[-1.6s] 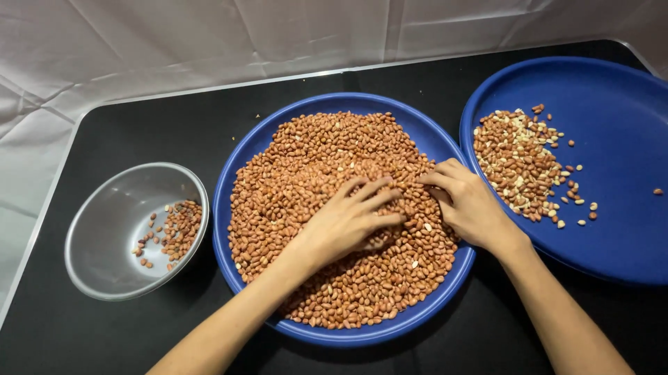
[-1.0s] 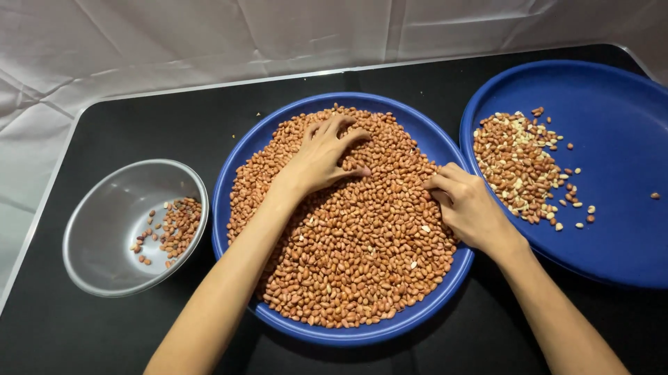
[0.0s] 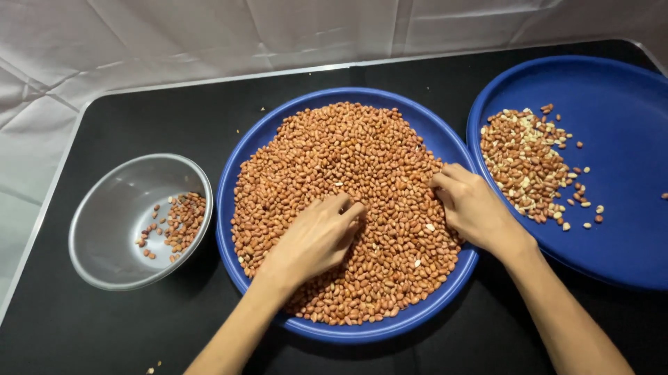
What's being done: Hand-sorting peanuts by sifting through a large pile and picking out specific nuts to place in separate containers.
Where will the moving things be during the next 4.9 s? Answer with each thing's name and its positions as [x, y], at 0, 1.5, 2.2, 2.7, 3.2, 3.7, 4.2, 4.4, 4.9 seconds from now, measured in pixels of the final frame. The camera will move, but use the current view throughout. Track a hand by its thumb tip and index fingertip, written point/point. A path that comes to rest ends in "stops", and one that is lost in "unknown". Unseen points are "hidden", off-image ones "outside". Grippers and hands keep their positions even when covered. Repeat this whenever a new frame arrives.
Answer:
small pile of mixed pale and red peanuts: [525, 162] [525, 162] [525, 162] [525, 162] [525, 162] [530, 151] [541, 162] [546, 162] [565, 154]
left hand: [351, 231]/[363, 216] [360, 237]/[387, 214] [373, 237]/[392, 226] [393, 236]/[410, 231] [387, 240]/[396, 219] [392, 245]/[393, 232] stops
right hand: [438, 192]/[430, 193] [417, 208]/[412, 207] [411, 237]/[409, 236] [414, 248]/[387, 221] [453, 203]/[437, 179] [495, 167]/[488, 145] [547, 147]/[543, 121] [587, 145]/[587, 121] [497, 175]/[489, 142]

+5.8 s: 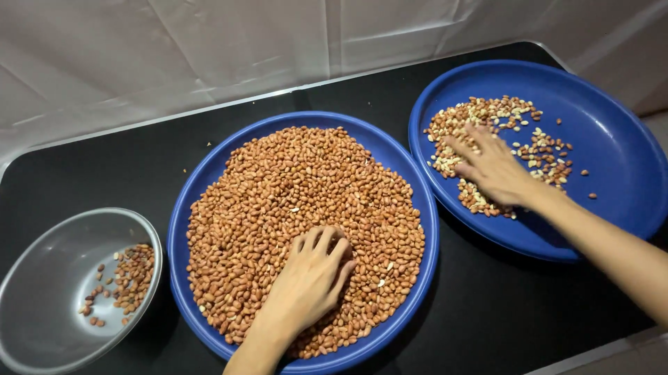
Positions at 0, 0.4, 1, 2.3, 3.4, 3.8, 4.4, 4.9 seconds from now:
left hand: [354, 263]/[346, 254] [344, 265]/[346, 258] [339, 268]/[346, 254] [297, 255]/[305, 253] [309, 271]/[314, 252] [286, 259]/[303, 242] [290, 263]/[313, 249] [277, 247]/[285, 229]
right hand: [454, 165]/[445, 134] [487, 127]/[485, 101] [458, 164]/[446, 132] [356, 226]/[342, 234] [361, 252]/[346, 244] [365, 213]/[354, 219] [379, 208]/[354, 213] [371, 217]/[349, 209]

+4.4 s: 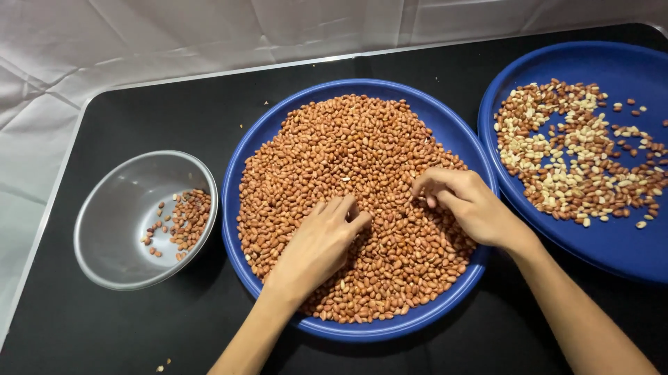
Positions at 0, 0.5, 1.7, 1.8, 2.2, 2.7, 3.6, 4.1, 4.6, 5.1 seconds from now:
left hand: [338, 234]/[364, 224] [329, 216]/[339, 200] [332, 276]/[340, 278] [334, 272]/[338, 269] [330, 251]/[327, 253] [369, 244]/[393, 235] [358, 234]/[362, 225] [415, 285]/[426, 251] [357, 235]/[374, 220] [315, 126]/[312, 117]
right hand: [439, 194]/[410, 195] [428, 201]/[405, 190] [403, 232]/[397, 235] [382, 246]/[377, 248] [362, 266]/[371, 272] [399, 250]/[382, 248] [572, 130]/[559, 105] [420, 188]/[402, 171] [410, 210]/[398, 203] [405, 214]/[399, 210]

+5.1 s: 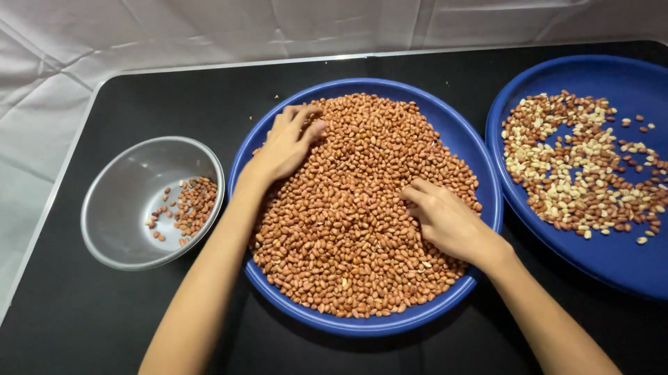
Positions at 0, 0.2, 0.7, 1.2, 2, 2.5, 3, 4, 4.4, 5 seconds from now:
left hand: [325, 123]/[322, 114] [334, 123]/[331, 121] [336, 139]/[358, 140] [335, 149]/[368, 159] [337, 152]/[378, 174] [365, 166]/[381, 175] [373, 177]/[381, 189] [390, 176]/[391, 184] [393, 175]/[393, 182] [359, 200]/[387, 194]
right hand: [408, 215]/[402, 211] [408, 212]/[401, 208] [409, 212]/[403, 208] [421, 209]/[401, 202] [423, 209]/[398, 198] [427, 207]/[401, 199] [429, 208]/[402, 201] [411, 200]/[393, 201] [411, 208]/[385, 203] [417, 207]/[395, 198]

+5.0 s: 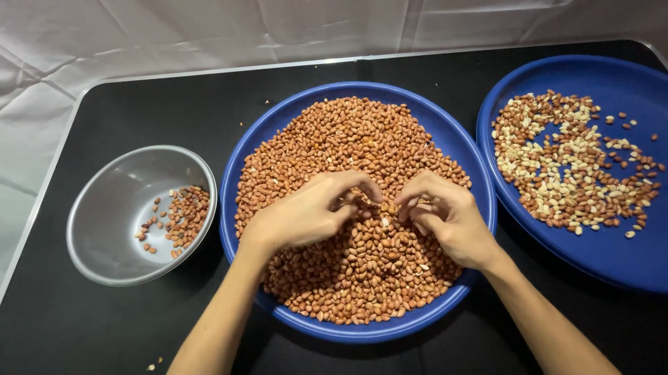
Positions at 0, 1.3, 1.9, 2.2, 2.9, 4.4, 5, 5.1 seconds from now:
left hand: [355, 207]/[383, 199] [346, 222]/[372, 205] [357, 224]/[375, 210] [356, 230]/[376, 219] [358, 220]/[389, 205] [382, 230]/[415, 204] [391, 268]/[394, 263] [385, 265]/[391, 255]
right hand: [413, 211]/[391, 203] [396, 226]/[399, 227] [417, 222]/[393, 229] [393, 232]/[380, 226] [405, 221]/[397, 228] [447, 235]/[409, 218] [513, 169]/[505, 139] [479, 176]/[468, 151]

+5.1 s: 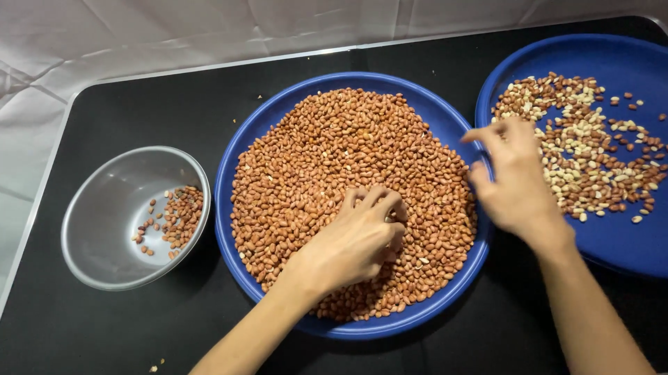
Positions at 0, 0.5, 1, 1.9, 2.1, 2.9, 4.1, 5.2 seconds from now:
left hand: [383, 260]/[388, 250] [388, 224]/[393, 208] [414, 214]/[407, 214] [383, 278]/[407, 260] [369, 264]/[399, 251] [402, 275]/[411, 254] [387, 291]/[404, 262] [405, 213]/[401, 215]
right hand: [477, 166]/[465, 140] [417, 238]/[414, 230] [422, 200]/[425, 201] [448, 192]/[442, 188] [442, 266]/[438, 272] [433, 240]/[440, 242] [433, 226]/[439, 226] [411, 210]/[414, 204]

